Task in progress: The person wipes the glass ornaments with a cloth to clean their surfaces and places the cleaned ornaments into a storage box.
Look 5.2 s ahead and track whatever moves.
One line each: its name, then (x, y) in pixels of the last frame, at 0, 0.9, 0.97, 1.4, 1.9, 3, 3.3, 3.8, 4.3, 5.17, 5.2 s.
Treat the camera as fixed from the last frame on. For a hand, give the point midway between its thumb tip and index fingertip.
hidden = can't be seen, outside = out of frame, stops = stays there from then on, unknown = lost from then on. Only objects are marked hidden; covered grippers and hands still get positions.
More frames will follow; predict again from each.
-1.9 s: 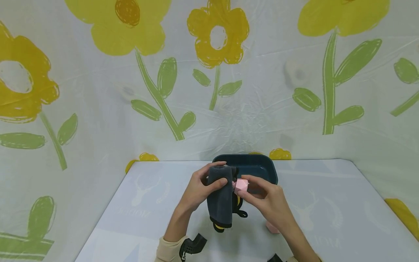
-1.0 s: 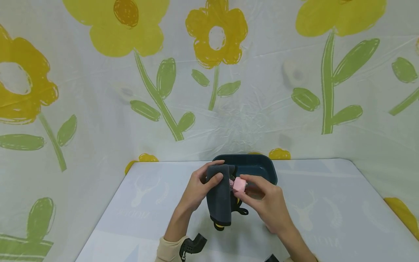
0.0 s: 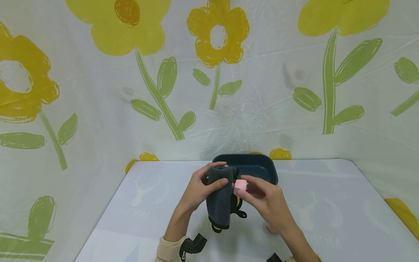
right hand: (239, 187) (241, 187) (240, 189) (237, 195) (238, 192) (243, 185) (239, 189) (235, 194) (237, 193) (241, 186) (241, 186)

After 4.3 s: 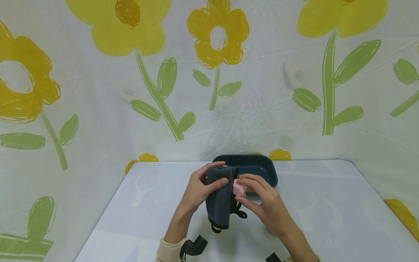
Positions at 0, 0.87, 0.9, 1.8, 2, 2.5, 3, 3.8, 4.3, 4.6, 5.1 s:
glass globe ornament with pink base: (237, 188) (242, 190) (242, 190) (237, 189) (238, 188) (239, 186) (246, 182) (252, 178) (249, 181) (248, 181) (245, 183)
right hand: (237, 193) (241, 186) (241, 186) (235, 194) (235, 193) (240, 188) (248, 184) (249, 177) (249, 179) (247, 182) (244, 183)

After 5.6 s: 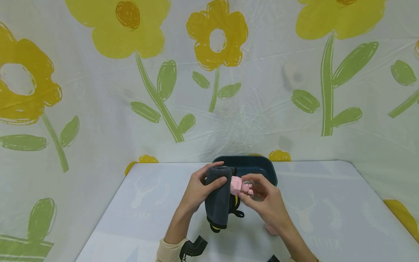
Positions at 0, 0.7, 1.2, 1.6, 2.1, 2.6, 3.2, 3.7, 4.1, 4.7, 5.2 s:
glass globe ornament with pink base: (242, 187) (240, 192) (246, 192) (244, 192) (239, 192) (237, 192) (240, 190) (241, 192) (239, 191) (236, 194) (239, 195)
left hand: (223, 172) (227, 175) (232, 180) (231, 180) (226, 176) (223, 175) (226, 177) stops
right hand: (240, 188) (235, 194) (239, 189) (239, 188) (233, 193) (231, 197) (235, 190) (237, 187) (234, 189) (230, 197) (234, 197)

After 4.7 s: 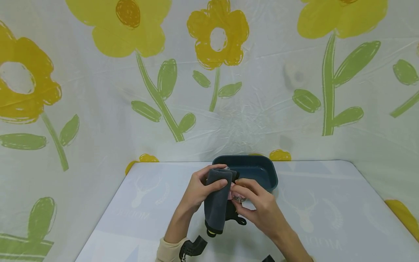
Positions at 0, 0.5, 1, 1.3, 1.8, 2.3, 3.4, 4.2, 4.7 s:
right hand: (231, 197) (234, 196) (237, 189) (237, 188) (233, 191) (230, 199) (236, 190) (234, 190) (234, 194)

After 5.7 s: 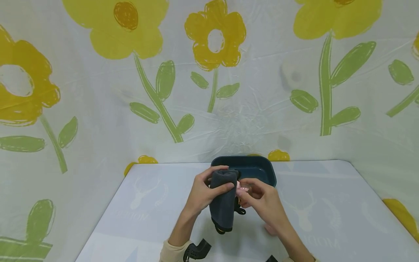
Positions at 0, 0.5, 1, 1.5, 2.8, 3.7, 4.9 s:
dark gray and yellow cloth: (223, 200) (223, 200) (222, 199) (220, 199) (219, 197) (213, 194) (209, 192)
glass globe ornament with pink base: (243, 191) (244, 190) (242, 190) (240, 191) (240, 189) (242, 187) (240, 179)
left hand: (228, 177) (229, 177) (227, 176) (225, 175) (222, 173) (215, 170) (209, 168)
right hand: (237, 189) (237, 187) (234, 189) (233, 193) (235, 189) (239, 187) (238, 179)

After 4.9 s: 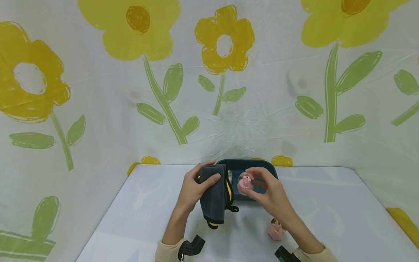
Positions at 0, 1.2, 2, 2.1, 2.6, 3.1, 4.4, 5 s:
glass globe ornament with pink base: (245, 183) (241, 167) (240, 168) (240, 169) (241, 173) (242, 177) stops
right hand: (243, 182) (239, 164) unknown

